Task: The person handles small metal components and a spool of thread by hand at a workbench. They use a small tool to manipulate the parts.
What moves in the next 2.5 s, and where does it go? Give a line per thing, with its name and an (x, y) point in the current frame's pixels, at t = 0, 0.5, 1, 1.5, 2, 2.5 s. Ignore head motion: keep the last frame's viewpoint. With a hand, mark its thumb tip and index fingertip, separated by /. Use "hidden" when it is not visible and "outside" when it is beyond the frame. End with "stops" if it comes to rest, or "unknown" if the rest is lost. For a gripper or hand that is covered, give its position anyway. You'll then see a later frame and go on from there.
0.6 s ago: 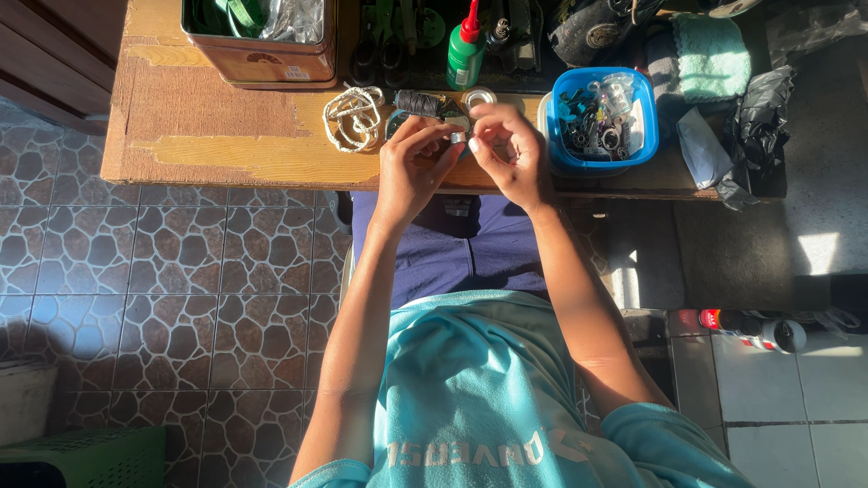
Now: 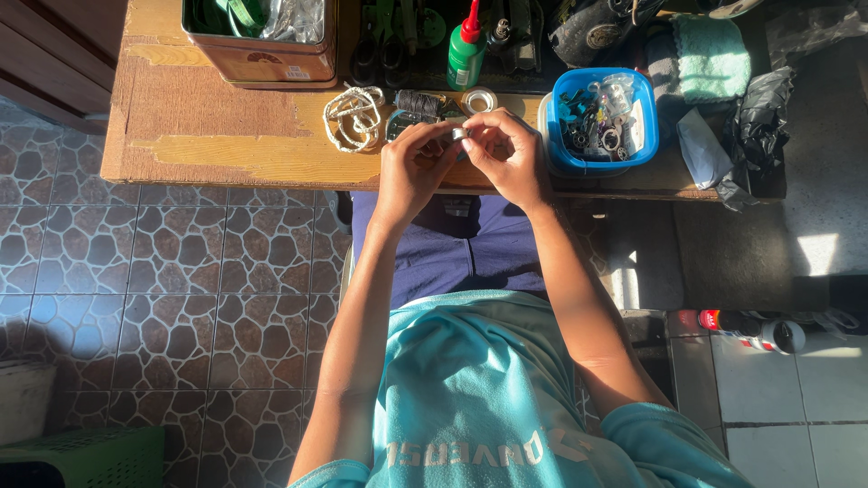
right hand: (463, 144)/(466, 127) (468, 138)/(473, 126) (464, 144)/(477, 117) (459, 149)/(456, 127) (485, 138)/(480, 102) (491, 170)/(485, 122)

